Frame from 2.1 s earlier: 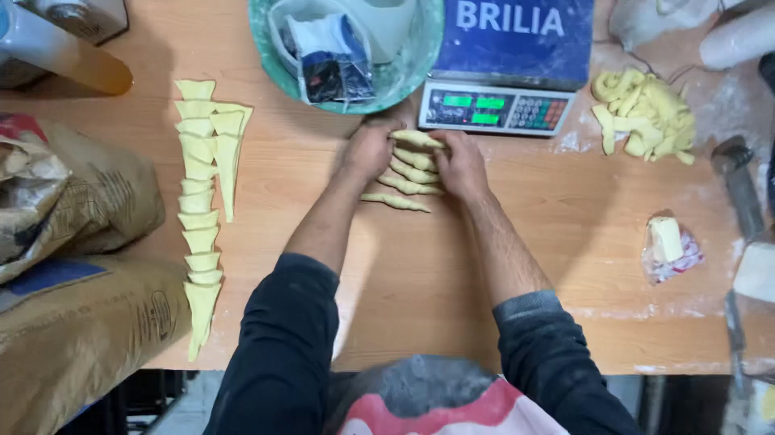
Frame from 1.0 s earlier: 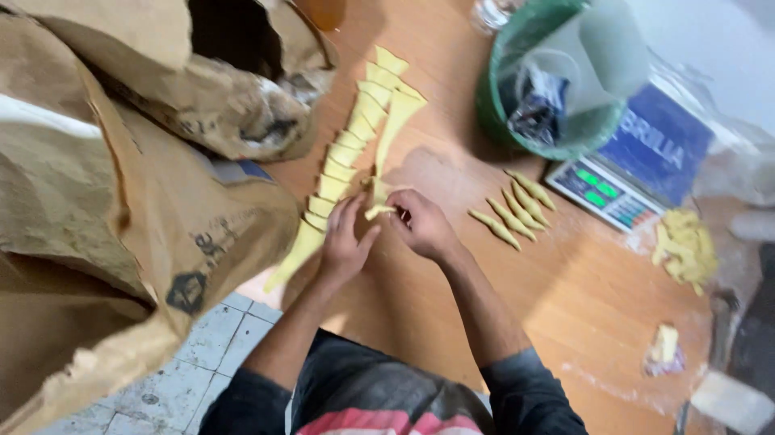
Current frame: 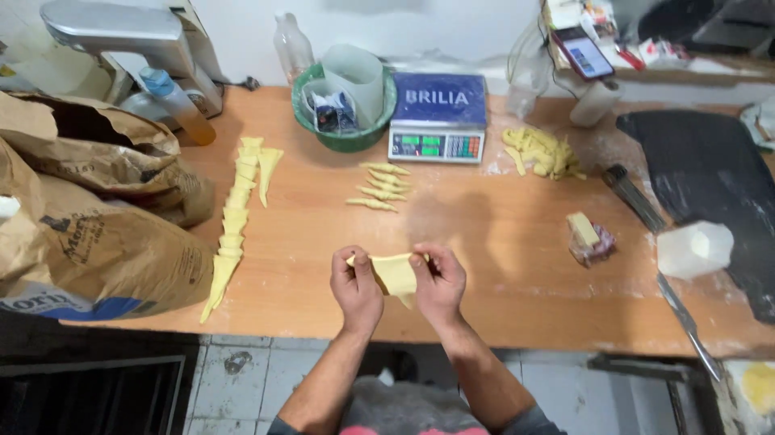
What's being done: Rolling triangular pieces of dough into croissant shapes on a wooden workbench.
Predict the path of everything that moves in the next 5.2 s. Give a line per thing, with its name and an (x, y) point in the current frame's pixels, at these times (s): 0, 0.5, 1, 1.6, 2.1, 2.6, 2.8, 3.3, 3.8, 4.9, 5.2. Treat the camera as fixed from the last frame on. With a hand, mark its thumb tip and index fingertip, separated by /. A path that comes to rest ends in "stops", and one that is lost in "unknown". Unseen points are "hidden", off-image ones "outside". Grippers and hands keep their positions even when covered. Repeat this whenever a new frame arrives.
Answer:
piece of croissant dough: (395, 273) (394, 317) (358, 321) (332, 328) (340, 328) (412, 309) (417, 259) (423, 242) (423, 243) (421, 252) (420, 249)
left hand: (362, 253)/(365, 256) (361, 290)/(357, 285) (357, 319)/(359, 308) (324, 278)/(331, 284) (329, 293)/(328, 285) (416, 316)/(405, 291) (406, 255)/(413, 247) (407, 259)/(415, 253) (408, 272)/(406, 259) (412, 271)/(407, 255) (417, 259)/(409, 234)
right hand: (413, 257)/(420, 251) (418, 300)/(427, 297) (365, 314)/(370, 280) (330, 353)/(334, 341) (376, 378)/(368, 375) (415, 315)/(409, 305) (433, 257)/(429, 248) (442, 261)/(438, 255) (439, 267)/(448, 247) (428, 277)/(437, 254) (416, 257)/(433, 234)

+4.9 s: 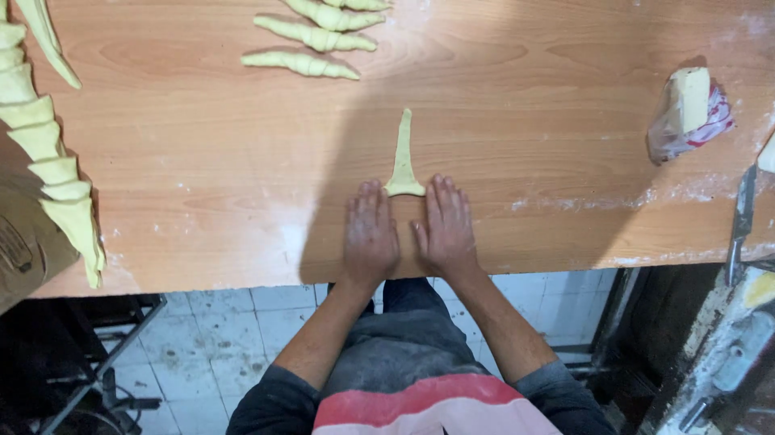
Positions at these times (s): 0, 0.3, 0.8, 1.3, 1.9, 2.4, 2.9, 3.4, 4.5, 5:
piece of croissant dough: (403, 176) (401, 160) (401, 190) (400, 161) (404, 196) (403, 167) (400, 198) (404, 127) (380, 133) (364, 200)
left hand: (388, 211)/(379, 183) (396, 178)/(381, 128) (379, 206)/(388, 188) (395, 175)/(385, 121) (390, 227)/(395, 199) (397, 176)/(397, 150) (386, 219)/(387, 197) (464, 87)/(444, 32) (368, 119)/(354, 72) (335, 212)/(332, 183)
right hand: (414, 217)/(430, 180) (394, 176)/(424, 125) (416, 204)/(413, 193) (395, 176)/(427, 130) (413, 227)/(411, 201) (404, 179)/(413, 149) (401, 185)/(427, 163) (468, 206)/(478, 197) (363, 127)/(386, 80) (379, 207)/(382, 176)

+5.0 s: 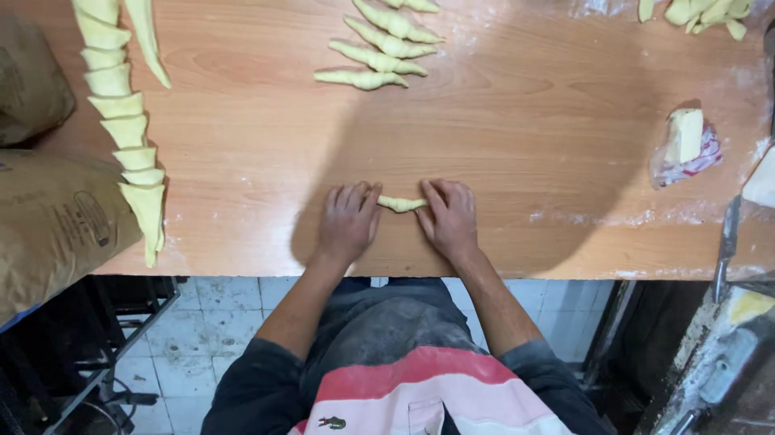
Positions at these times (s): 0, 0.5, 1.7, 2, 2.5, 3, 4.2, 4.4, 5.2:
piece of croissant dough: (401, 203) (336, 84) (308, 16) (308, 16) (308, 16) (308, 16) (308, 16) (308, 16) hidden
piece of croissant dough: (143, 27) (143, 27) (132, 9) (96, 60) (215, 219) (416, 303) outside (443, 427) (433, 185)
left hand: (379, 211)/(380, 186) (307, 93)/(300, 76) (178, 132)/(173, 119) (109, 112)/(68, 89) (187, 259)/(168, 223) (382, 353)/(401, 319) outside (385, 433)/(389, 422) (394, 209)/(404, 201)
right hand: (419, 209)/(425, 182) (363, 97)/(351, 75) outside (85, 64)/(92, 42) (234, 235)/(232, 218) (421, 315)/(420, 289) outside outside (456, 217)/(452, 210)

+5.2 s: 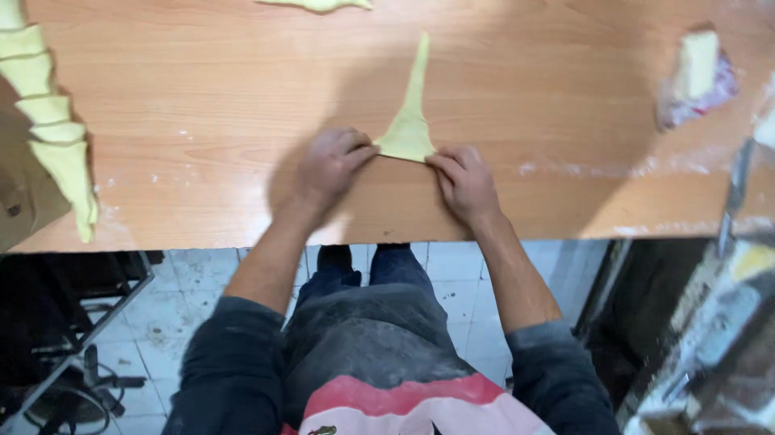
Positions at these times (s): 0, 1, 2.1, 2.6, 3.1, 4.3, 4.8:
piece of croissant dough: (408, 130) (412, 109) (402, 122) (404, 155) (404, 139) (410, 142) (402, 168)
left hand: (362, 158)/(373, 149) (409, 138)/(399, 82) (404, 139)/(388, 88) (383, 169)/(391, 159) (402, 162)/(390, 122) (396, 135)/(395, 100) (384, 184)/(394, 163)
right hand: (435, 166)/(430, 157) (408, 147)/(435, 100) (388, 137)/(423, 91) (422, 170)/(417, 160) (397, 162)/(414, 121) (395, 142)/(424, 98) (412, 189)/(413, 165)

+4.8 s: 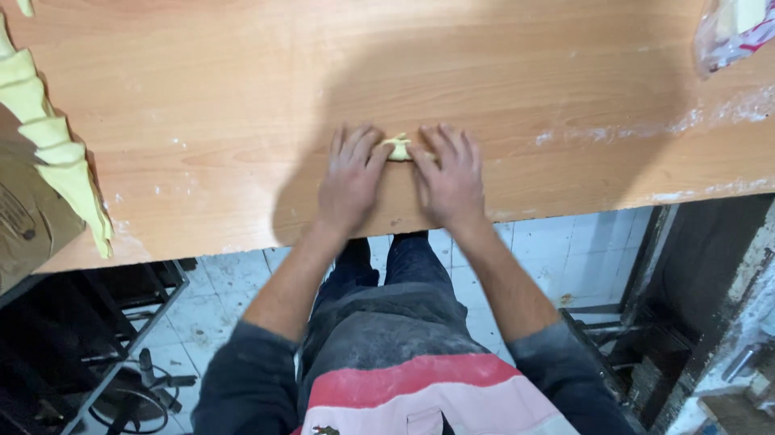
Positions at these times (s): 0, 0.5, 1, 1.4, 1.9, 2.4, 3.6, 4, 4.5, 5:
piece of croissant dough: (398, 149) (397, 78) (394, 167) (399, 107) (389, 176) (385, 160) outside stops
piece of croissant dough: (25, 6) (25, 6) (25, 6) (25, 6) (25, 6) (25, 6) outside outside (206, 159) (644, 396)
left hand: (382, 168)/(390, 145) (394, 41)/(369, 5) (367, 203)/(374, 175) (400, 71)/(371, 22) (361, 222)/(342, 183) (369, 182)/(360, 157) (164, 147)/(150, 124) outside (85, 240)/(146, 209) outside
right hand: (413, 171)/(411, 145) (399, 45)/(434, 8) (418, 197)/(421, 172) (401, 68)/(431, 22) (409, 219)/(423, 183) (405, 174)/(408, 149) outside outside (198, 181)/(199, 148) (753, 379)/(660, 305)

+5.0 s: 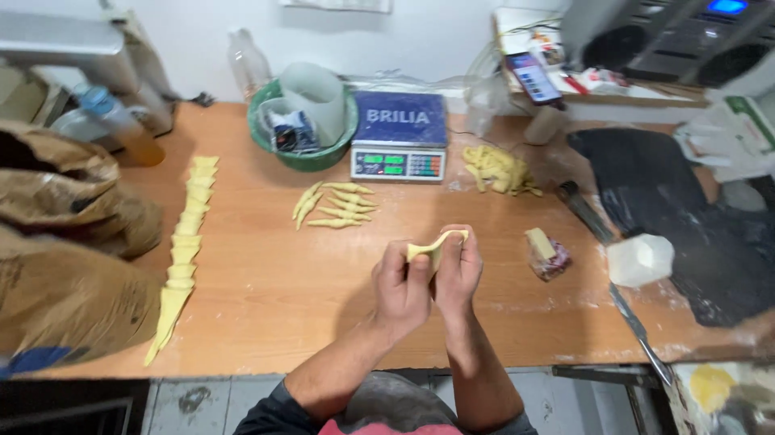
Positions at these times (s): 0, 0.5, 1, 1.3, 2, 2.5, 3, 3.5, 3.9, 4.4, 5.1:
piece of croissant dough: (434, 247) (471, 276) (404, 277) (380, 302) (234, 365) (207, 418) (182, 427) (159, 412) (236, 381) (358, 350) (380, 247)
left hand: (421, 252)/(420, 253) (408, 243)/(410, 243) (396, 261)/(385, 256) (368, 270)/(354, 263) (277, 336)/(291, 309) (272, 362)/(291, 355) (251, 355)/(251, 354) (219, 311)/(224, 299) (282, 330)/(287, 304) (345, 366)/(355, 336) (357, 290)/(365, 284)
right hand: (450, 235)/(439, 237) (519, 249)/(494, 247) (404, 296)/(392, 266) (384, 299)/(372, 290) (298, 311)/(289, 308) (294, 363)/(283, 354) (260, 383)/(257, 368) (265, 403)/(279, 416) (339, 402)/(337, 392) (376, 352)/(373, 344) (398, 285)/(398, 280)

